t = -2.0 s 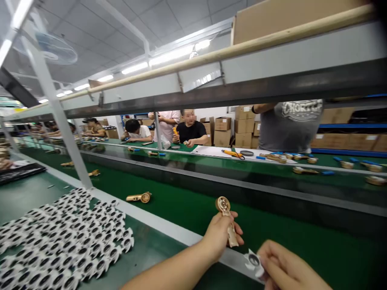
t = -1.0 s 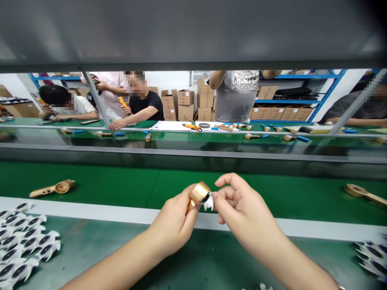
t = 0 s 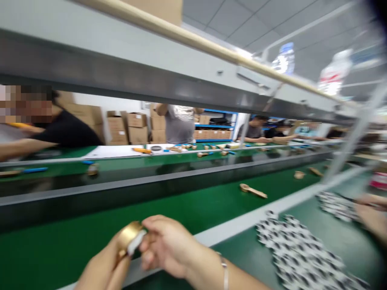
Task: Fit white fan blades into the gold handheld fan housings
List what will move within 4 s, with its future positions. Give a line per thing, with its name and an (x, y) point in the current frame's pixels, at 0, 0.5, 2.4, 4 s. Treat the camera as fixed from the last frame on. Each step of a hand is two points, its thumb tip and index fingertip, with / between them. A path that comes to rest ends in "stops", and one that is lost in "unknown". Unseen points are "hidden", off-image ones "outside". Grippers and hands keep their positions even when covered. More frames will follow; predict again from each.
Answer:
gold fan housing: (88, 237) (89, 231) outside outside
gold fan housing: (253, 191) (253, 191) (171, 201) (59, 258)
white fan blade: (137, 242) (105, 227) outside outside
right hand: (146, 226)/(144, 223) (153, 212)/(150, 220) (177, 207)/(179, 191) outside

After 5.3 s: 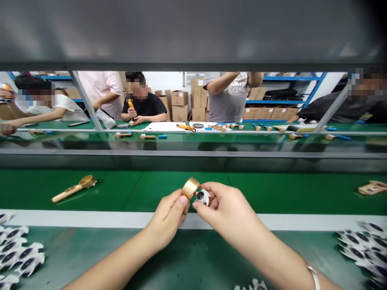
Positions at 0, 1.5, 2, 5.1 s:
gold fan housing: (189, 190) (192, 196) (167, 184) (79, 194)
gold fan housing: (372, 188) hidden hidden (166, 189)
white fan blade: (203, 197) (200, 199) (173, 185) (97, 191)
left hand: (185, 195)/(187, 209) (190, 204)/(191, 214) (167, 191)/(167, 181) (178, 190)/(176, 187)
right hand: (200, 205)/(198, 202) (199, 205)/(196, 186) (192, 208)/(192, 191) (199, 225)/(195, 220)

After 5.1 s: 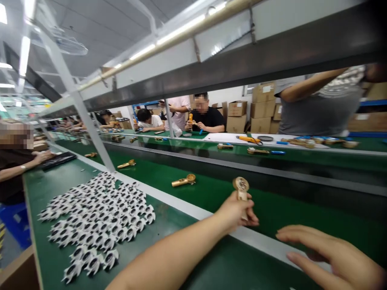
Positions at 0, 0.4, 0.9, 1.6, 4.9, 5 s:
gold fan housing: (242, 196) (242, 195) (261, 201) (288, 221) (201, 184) (201, 184)
white fan blade: hidden outside (295, 244) (311, 233) (210, 185) (210, 185)
left hand: (258, 201)/(251, 197) (251, 193)/(246, 198) (271, 209)/(260, 214) (281, 229)/(280, 233) (259, 204)/(254, 202) (265, 206)/(259, 207)
right hand: (290, 250)/(280, 243) outside (305, 252)/(308, 253) (320, 236)/(315, 225) unknown

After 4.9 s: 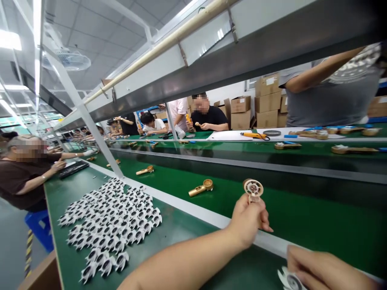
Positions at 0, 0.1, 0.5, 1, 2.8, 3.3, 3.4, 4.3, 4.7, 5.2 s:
gold fan housing: (253, 196) (261, 196) (304, 209) (328, 224) hidden (218, 186) stops
gold fan housing: hidden hidden hidden hidden outside (273, 206) (259, 203) (275, 202) (310, 221) (323, 232)
white fan blade: hidden (290, 261) (319, 229) (328, 232) hidden (226, 184) stops
white fan blade: outside outside outside outside outside outside outside (308, 238) (321, 232) (340, 242)
left hand: (263, 204)/(259, 203) (269, 206)/(264, 208) (284, 218)/(284, 216) (283, 228)/(286, 229) (259, 205)/(250, 185) (282, 208)/(290, 222) (261, 198)/(262, 204) (284, 216)/(276, 224) (294, 234)/(288, 236) (280, 240)/(286, 237)

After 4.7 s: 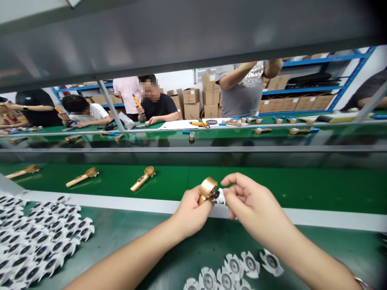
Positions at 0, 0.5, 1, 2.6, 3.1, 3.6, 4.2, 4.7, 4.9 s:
gold fan housing: (207, 191) (211, 197) (197, 179) (124, 177) stops
gold fan housing: hidden hidden hidden outside outside outside outside (380, 181) (365, 179)
white fan blade: (219, 196) (222, 201) (204, 179) (123, 177) stops
left hand: (214, 200)/(210, 203) (206, 207)/(209, 204) (196, 190)/(199, 185) (197, 191)/(203, 186) (197, 192)/(204, 186) (198, 192)/(204, 187) (199, 192)/(205, 187) (197, 190)/(205, 185) (196, 191)/(204, 186)

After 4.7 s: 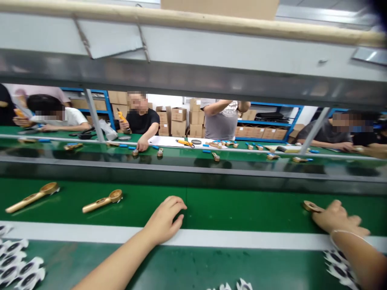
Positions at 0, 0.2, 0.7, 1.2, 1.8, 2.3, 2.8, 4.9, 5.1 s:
gold fan housing: (314, 209) (303, 209) (206, 213) (181, 239) (210, 228) (225, 245) (229, 264) (203, 211) (208, 211)
white fan blade: (244, 286) (244, 286) (244, 286) (244, 286) outside (242, 268) (241, 278) hidden (186, 199)
left hand: (180, 216)/(188, 210) (178, 217)/(187, 211) (201, 225)/(205, 222) (195, 213)/(195, 215) (200, 223)/(198, 223) (216, 255)/(217, 255) (217, 275)/(220, 283) (178, 207)/(175, 206) (184, 206)/(179, 211)

